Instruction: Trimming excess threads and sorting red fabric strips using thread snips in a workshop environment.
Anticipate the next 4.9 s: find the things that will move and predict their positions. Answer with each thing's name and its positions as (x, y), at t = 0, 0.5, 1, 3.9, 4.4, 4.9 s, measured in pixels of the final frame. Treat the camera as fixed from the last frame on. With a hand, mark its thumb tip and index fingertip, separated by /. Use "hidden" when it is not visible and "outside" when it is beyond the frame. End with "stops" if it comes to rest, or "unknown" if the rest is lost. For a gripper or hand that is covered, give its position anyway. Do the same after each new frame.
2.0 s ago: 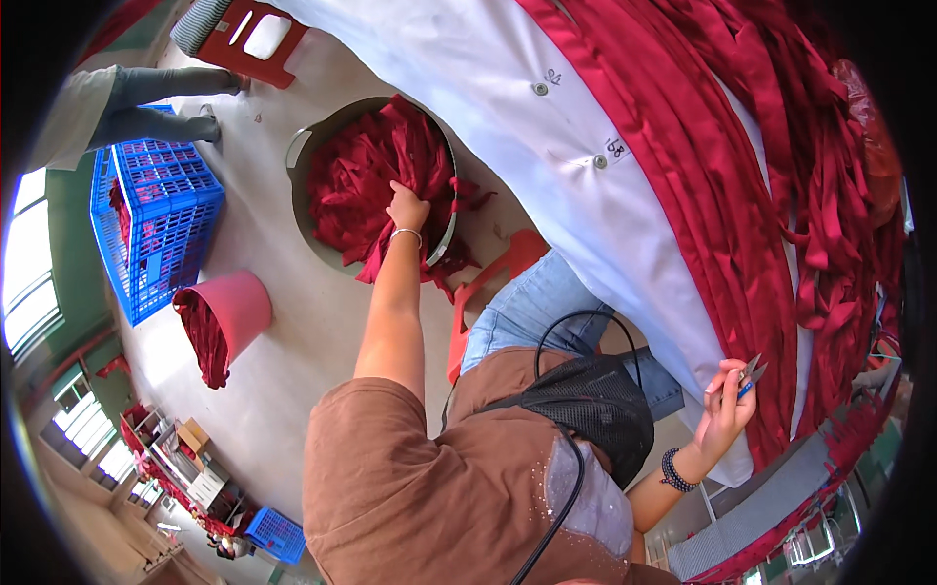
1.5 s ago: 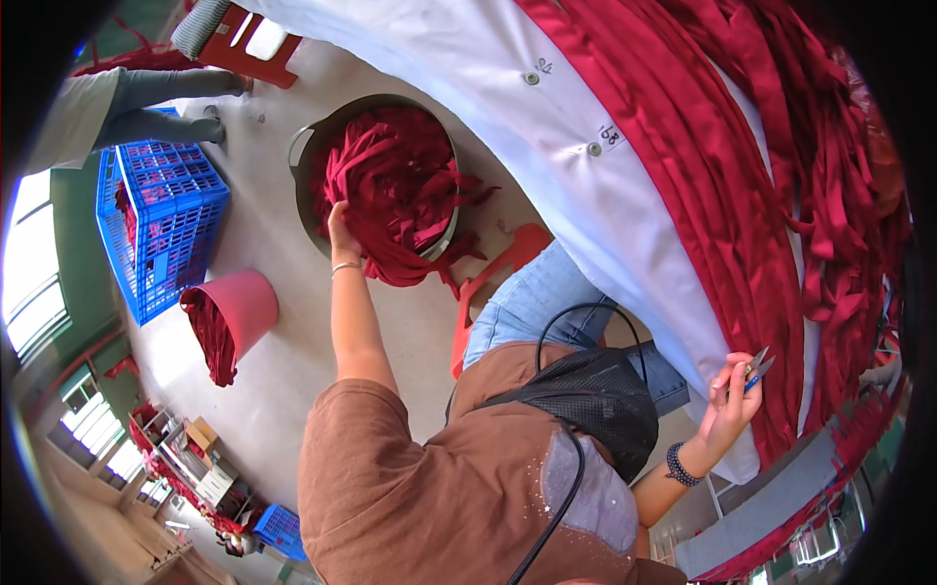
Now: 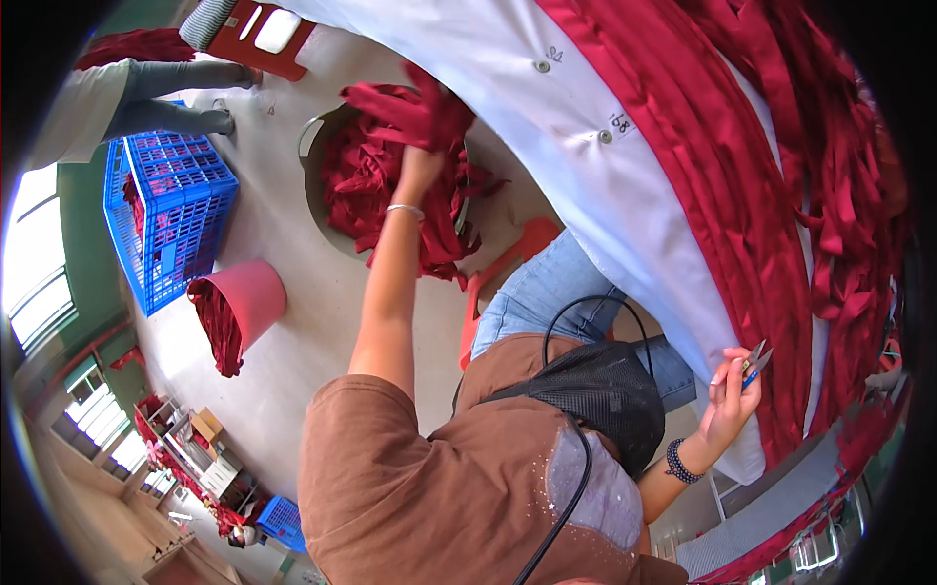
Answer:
thread snips: (756, 364) (753, 362) hidden outside outside outside
bunch of red fabric strips: (422, 124) (442, 186) (458, 168) (485, 209) stops
left hand: (444, 141)/(443, 123) (491, 165)/(488, 146) (446, 114)/(437, 109) (461, 185)/(467, 177) (401, 275)/(384, 282) (378, 268)/(378, 281)

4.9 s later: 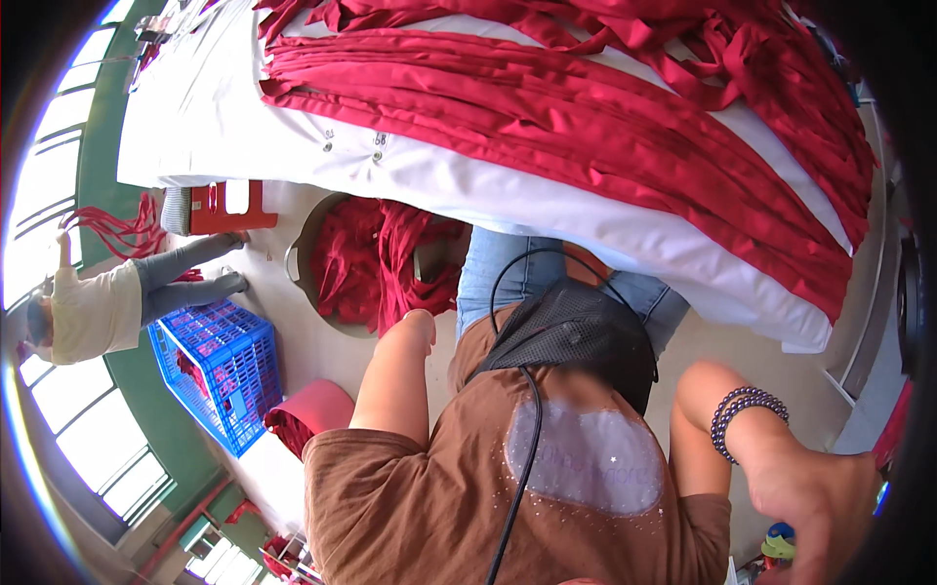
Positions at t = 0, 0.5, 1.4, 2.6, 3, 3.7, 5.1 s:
thread snips: (802, 545) (812, 544) (770, 309) (813, 183) (792, 244) (699, 192) (738, 151)
tangled red fabric strips: hidden hidden (636, 18) (636, 18) (674, 89) (600, 151) (599, 108)
left hand: (392, 344)/(397, 354) (316, 317)/(325, 316) (627, 9)/outside unknown

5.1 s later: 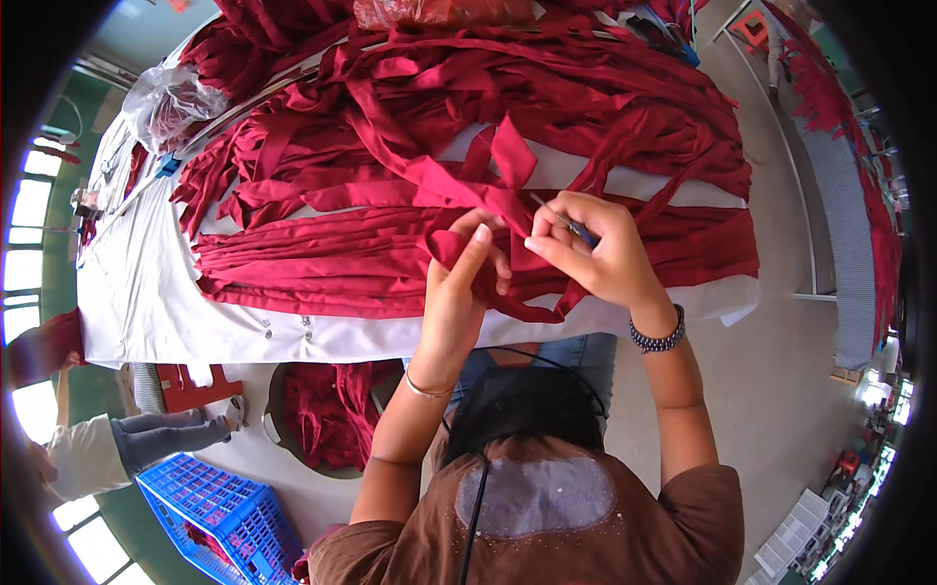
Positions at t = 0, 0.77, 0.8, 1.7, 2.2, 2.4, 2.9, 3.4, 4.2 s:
thread snips: (568, 224) (559, 228) (558, 227) (529, 131) (492, 135) (495, 139) (617, 89) (634, 213) (667, 231)
tangled red fabric strips: (454, 241) (463, 256) (463, 256) (442, 271) (443, 270) (444, 271) (378, 122) (414, 109) hidden
red fabric strip: hidden hidden hidden hidden hidden hidden hidden (546, 210) (567, 207)
left hand: (484, 233)/(494, 214) (486, 271)/(485, 241) (487, 270)/(485, 242) (469, 293)/(474, 252) (477, 283)/(480, 271) (480, 285)/(484, 276) (321, 81)/(364, 60) (483, 197)/(456, 164) (485, 250)/(487, 207)
right hand: (537, 242)/(551, 237) (530, 230)/(569, 238) (528, 230)/(568, 238) (507, 152)/(518, 127) (474, 138)/(512, 138) (479, 141)/(511, 141) (626, 96)/(614, 120) (603, 232)/(614, 198) (635, 219)/(638, 213)

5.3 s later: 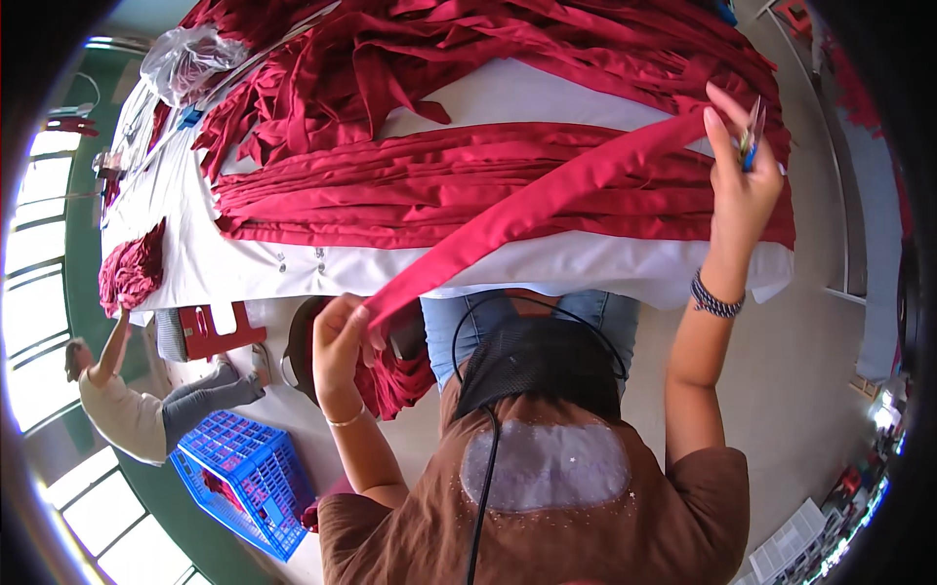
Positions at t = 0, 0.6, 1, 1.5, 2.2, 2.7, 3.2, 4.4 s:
thread snips: (751, 135) (721, 224) (529, 356) (715, 218) (377, 426) (510, 383) (685, 199) (407, 324)
red fabric strip: (527, 209) (549, 225) (622, 221) (611, 209) (552, 252) (593, 284) (448, 309) (417, 357)
left hand: (360, 306)/(370, 317) (343, 307)/(344, 313) (537, 213)/(584, 278) (431, 374)/(438, 359) (321, 352)/(319, 289) (306, 293)/(327, 278) (305, 414)/(300, 396) (417, 387)/(422, 387)
right hand: (709, 114)/(714, 95) (665, 199)/(675, 205) (499, 351)/(505, 330) (687, 189)/(701, 147) (376, 462)/(383, 431) (433, 450)/(415, 444) (681, 195)/(637, 245) (420, 318)/(409, 316)

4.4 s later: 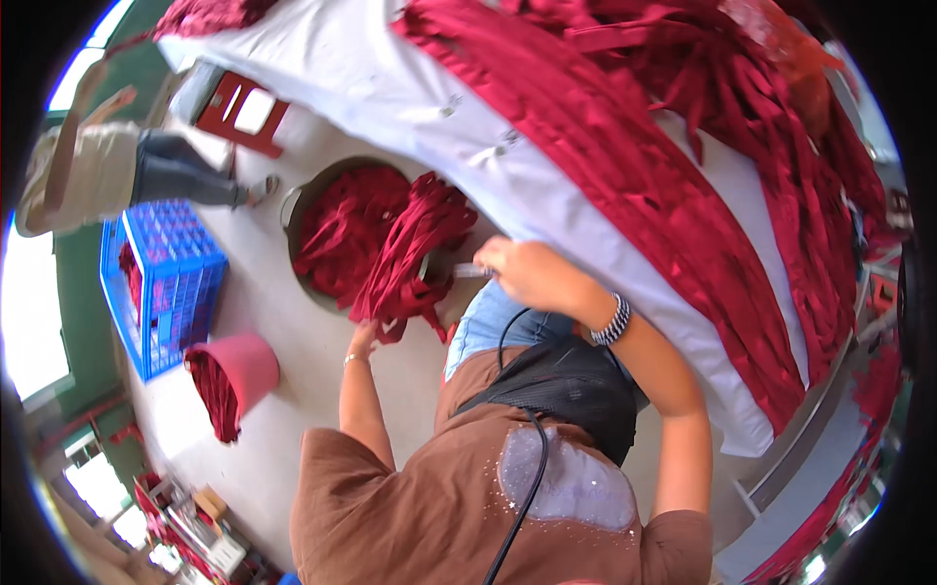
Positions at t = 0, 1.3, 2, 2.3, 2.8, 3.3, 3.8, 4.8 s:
thread snips: (476, 271) (708, 389) (834, 413) (822, 331) (772, 208) (735, 187) (828, 379) (647, 411)
red fabric strip: hidden (811, 138) (775, 361) (816, 316) (682, 219) (680, 247) (739, 308) (752, 341)
left hand: (375, 318)/(378, 320) (791, 134)/(786, 126) (654, 379)/(645, 357) (613, 390)/(602, 364) (585, 329)/(569, 327) (581, 388)/(574, 361) (488, 282)/(466, 255) (718, 307)/(703, 320)
right hand: (496, 275)/(482, 264) (708, 367)/(691, 373) (835, 374)/(828, 374) unknown

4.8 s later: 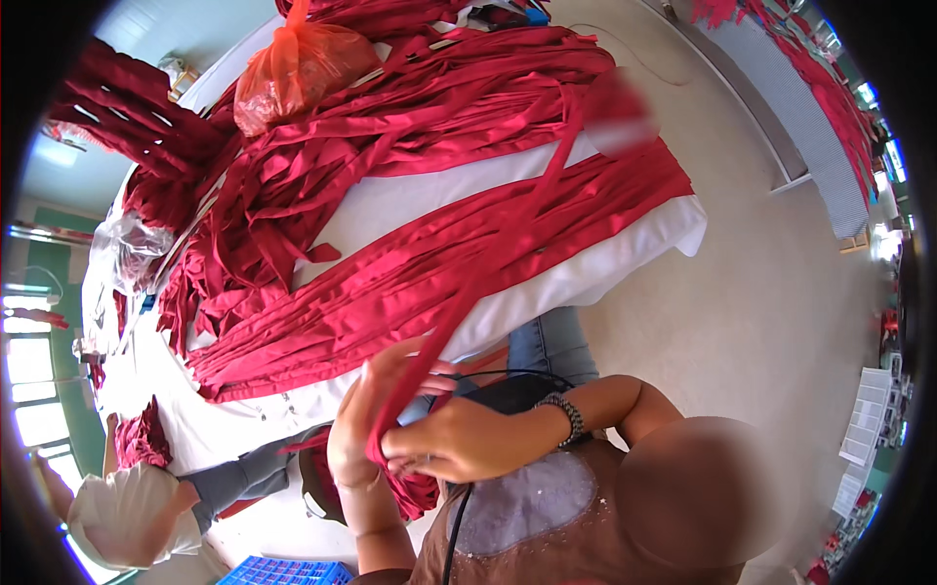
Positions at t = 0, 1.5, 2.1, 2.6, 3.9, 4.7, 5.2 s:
thread snips: (417, 462) (421, 404) (444, 345) (495, 322) (514, 305) (479, 294) (515, 329)
red fabric strip: (476, 285) outside (382, 505) hidden hidden hidden hidden
red fabric strip: hidden hidden hidden hidden (236, 183) (435, 281) (469, 298)
right hand: (404, 472)/(390, 455) (406, 423)/(408, 424) (425, 361)/(427, 367) (473, 336)/(473, 341) (485, 296)/(484, 312) (443, 315)/(443, 314) (466, 352)/(466, 342)

